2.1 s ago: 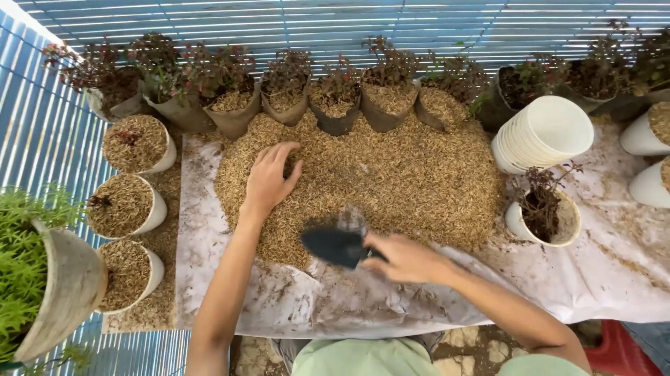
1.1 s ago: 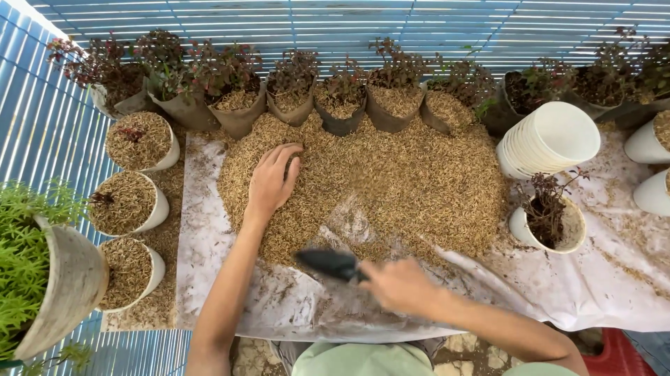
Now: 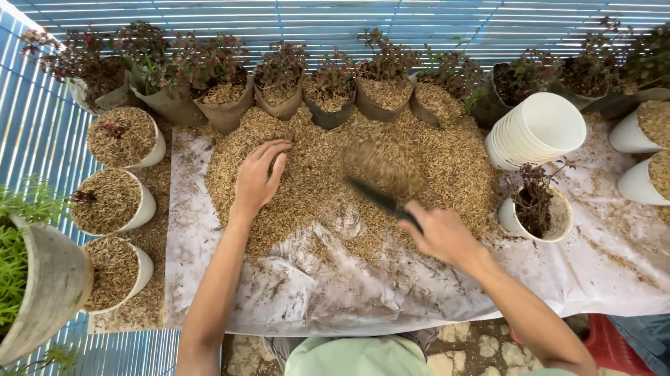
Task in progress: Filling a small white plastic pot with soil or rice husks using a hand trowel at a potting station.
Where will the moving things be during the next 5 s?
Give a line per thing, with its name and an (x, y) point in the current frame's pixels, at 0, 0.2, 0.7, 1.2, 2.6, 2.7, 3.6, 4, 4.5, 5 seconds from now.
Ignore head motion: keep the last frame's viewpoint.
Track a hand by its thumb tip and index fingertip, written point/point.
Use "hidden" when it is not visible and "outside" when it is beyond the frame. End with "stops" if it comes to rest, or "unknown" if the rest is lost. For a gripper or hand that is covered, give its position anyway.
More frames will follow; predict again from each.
black hand trowel: (383, 201) (370, 275) (397, 194) (396, 269) (341, 225) (359, 190) (364, 166) (430, 237) (401, 225) (425, 212)
right hand: (401, 227)/(407, 222) (400, 284)/(396, 266) (406, 207)/(413, 205) (427, 274)/(415, 256) (364, 233)/(373, 232) (377, 209)/(383, 204) (375, 183)/(380, 187) (465, 238)/(457, 242) (436, 225)/(433, 231) (459, 224)/(462, 230)

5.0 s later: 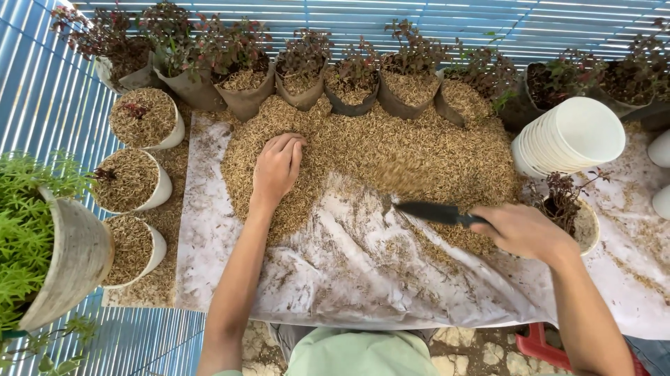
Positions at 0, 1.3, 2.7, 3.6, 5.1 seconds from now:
black hand trowel: (440, 214) (432, 230) (378, 178) (455, 140) (462, 146)
small white plastic pot: (588, 129) (588, 129) (588, 129) (588, 129) (515, 119)
left hand: (299, 144)/(306, 143) (297, 142)/(305, 144) (300, 147)/(306, 148) (300, 153)/(287, 131) (306, 150)/(287, 121)
right hand: (475, 229)/(477, 236) (470, 225)/(462, 225) (387, 198)/(397, 199) (466, 166)/(476, 162) (506, 165)/(500, 174)

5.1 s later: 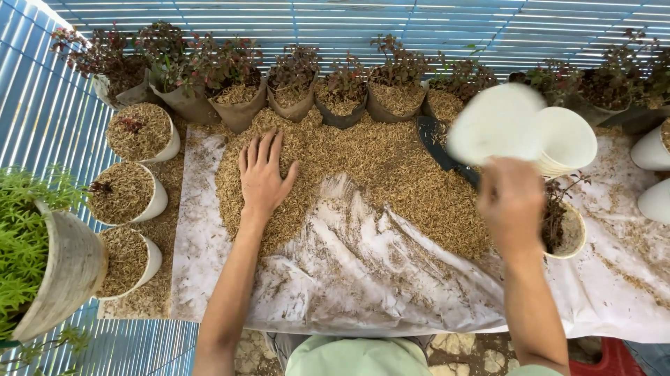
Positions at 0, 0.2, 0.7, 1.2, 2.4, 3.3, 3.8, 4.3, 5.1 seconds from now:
black hand trowel: (442, 149) (442, 149) (444, 148) (442, 151) (379, 193) (367, 183) (349, 189) (388, 149) (351, 168)
small white plastic pot: (496, 125) (373, 177) (340, 193) (304, 167) (339, 205) (351, 195) stops
left hand: (299, 160)/(280, 132) (302, 173)/(281, 131) (350, 230)/(323, 160) (319, 194)/(272, 139) (344, 248)/(328, 172) (361, 229)/(336, 165) (361, 228)/(341, 163) (332, 171)/(340, 149) (340, 176)/(364, 159)
right hand: (490, 170)/(485, 178) (388, 213)/(376, 208) (451, 174)/(454, 150) (458, 195)/(455, 169) (406, 217)/(392, 192) (396, 186)/(392, 184) (368, 179)/(365, 182) (366, 152)/(361, 143) (368, 161)/(356, 157)

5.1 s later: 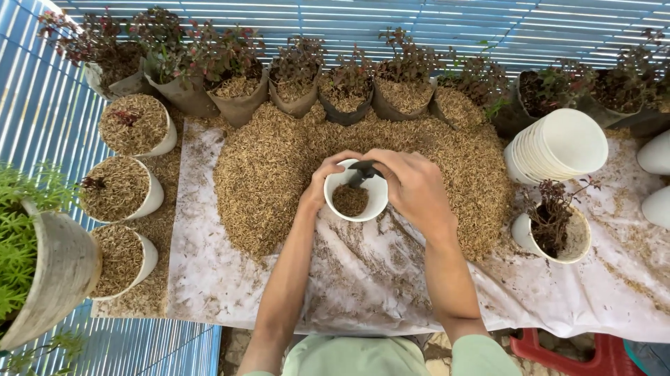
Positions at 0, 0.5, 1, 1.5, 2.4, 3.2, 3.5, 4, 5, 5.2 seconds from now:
black hand trowel: (362, 171) (360, 170) (381, 173) (362, 182) (357, 185) (358, 179) (360, 181) (356, 186) (359, 180) (357, 186)
right hand: (376, 162)/(363, 157) (384, 162)/(372, 152) (399, 157)/(386, 150) (379, 170)/(364, 166) (379, 175)/(364, 171) (379, 172)/(368, 163) (381, 172)/(370, 162) (375, 177)/(359, 173) (386, 171)/(366, 166) (382, 178)/(358, 171)

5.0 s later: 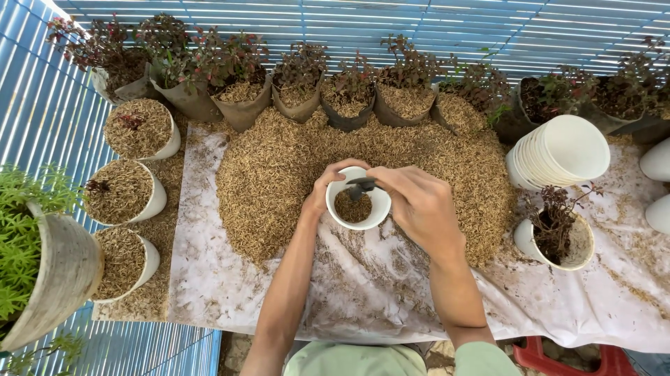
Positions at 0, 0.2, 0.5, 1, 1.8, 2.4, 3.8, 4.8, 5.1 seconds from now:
black hand trowel: (361, 186) (359, 192) (358, 192) (362, 192) (352, 188) (365, 196) (380, 180) stops
left hand: (344, 180)/(370, 165) (345, 181)/(372, 166) (345, 182)/(374, 166) (344, 181)/(372, 165) (344, 184)/(373, 168) (343, 180)/(370, 164) (347, 178)/(350, 170) (335, 182)/(358, 161) (325, 164)/(337, 182)
right hand: (388, 177)/(369, 171) (384, 184)/(360, 176) (388, 183)/(362, 174) (382, 183)/(361, 174) (384, 184)/(367, 179) (384, 185)/(373, 180) (402, 175)/(385, 164) (396, 176)/(384, 171) (396, 173)/(384, 167)

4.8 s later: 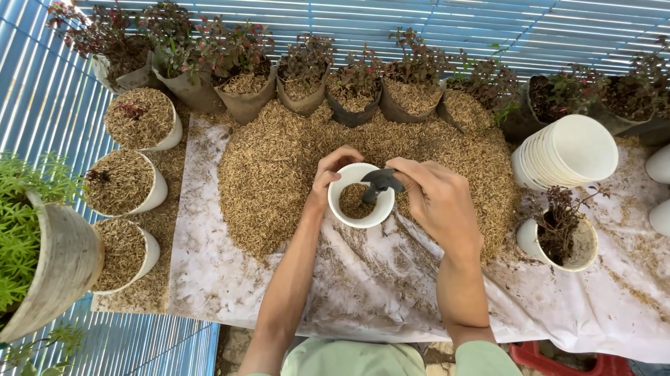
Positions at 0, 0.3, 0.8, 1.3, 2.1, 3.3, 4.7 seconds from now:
black hand trowel: (380, 182) (382, 178) (383, 177) (387, 167) (382, 169) (392, 165) (386, 171)
small white plastic pot: (361, 195) (360, 191) (365, 187) stops
left hand: (338, 178)/(362, 156) (328, 160)/(340, 178) (353, 174)/(350, 176) (349, 172)/(343, 177) (351, 172)/(364, 166) stops
right hand: (402, 173)/(390, 168) (402, 170)/(390, 164) (407, 170)/(389, 160) (410, 161)/(395, 150) (401, 165)/(384, 155) (417, 154)/(405, 141) (406, 161)/(396, 155)

